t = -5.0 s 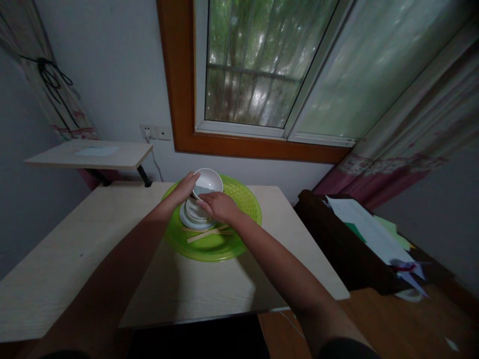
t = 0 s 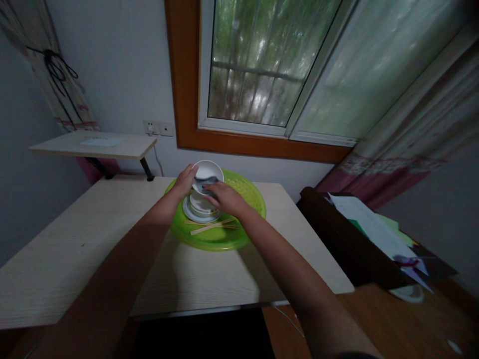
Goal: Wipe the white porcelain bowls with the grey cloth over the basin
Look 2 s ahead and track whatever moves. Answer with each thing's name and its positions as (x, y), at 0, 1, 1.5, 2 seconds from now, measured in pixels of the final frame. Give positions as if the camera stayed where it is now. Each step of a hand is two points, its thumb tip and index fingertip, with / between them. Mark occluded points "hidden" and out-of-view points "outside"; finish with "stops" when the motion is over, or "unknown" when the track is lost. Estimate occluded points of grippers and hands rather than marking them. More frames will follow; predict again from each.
right hand: (207, 195)/(204, 188) (200, 209)/(196, 192) (201, 205)/(207, 184) (205, 204)/(207, 192)

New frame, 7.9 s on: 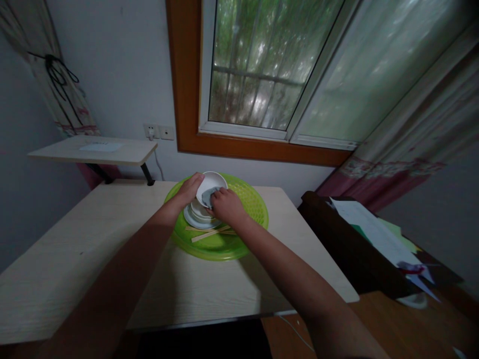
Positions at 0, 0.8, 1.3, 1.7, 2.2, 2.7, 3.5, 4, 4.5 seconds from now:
grey cloth: (210, 195) (213, 191) (201, 201) (209, 194) (201, 200) (209, 192) (216, 186) (210, 192) (212, 189)
left hand: (204, 176)/(204, 183) (202, 174)/(202, 180) (201, 174)/(202, 179) (201, 173)/(202, 179) (201, 174)/(201, 180) (198, 171)/(200, 175) (201, 173)/(199, 174) (201, 173)/(203, 172) (199, 172)/(203, 170)
right hand: (208, 209)/(214, 201) (208, 201)/(211, 196) (199, 217)/(198, 196) (204, 205)/(209, 203) (201, 211)/(199, 197) (210, 203)/(208, 199) (214, 199)/(213, 197) (205, 212)/(205, 199) (203, 208)/(206, 195)

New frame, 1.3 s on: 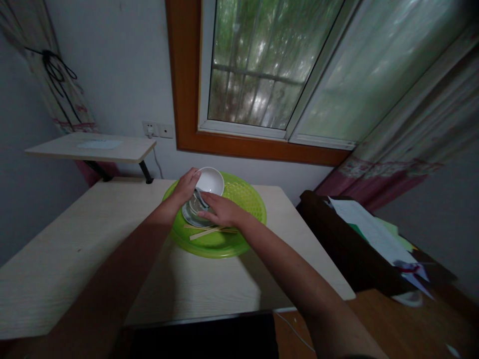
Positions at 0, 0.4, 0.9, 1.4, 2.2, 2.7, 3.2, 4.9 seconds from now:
grey cloth: (199, 199) (207, 192) (200, 198) (208, 190) (215, 184) (208, 190) (210, 187) (213, 186)
right hand: (198, 215)/(196, 194) (202, 203)/(208, 201) (200, 209)/(198, 195) (208, 201)/(207, 197) (213, 197)/(212, 196) (203, 210)/(203, 197) (201, 206)/(205, 193) (212, 197)/(212, 196)

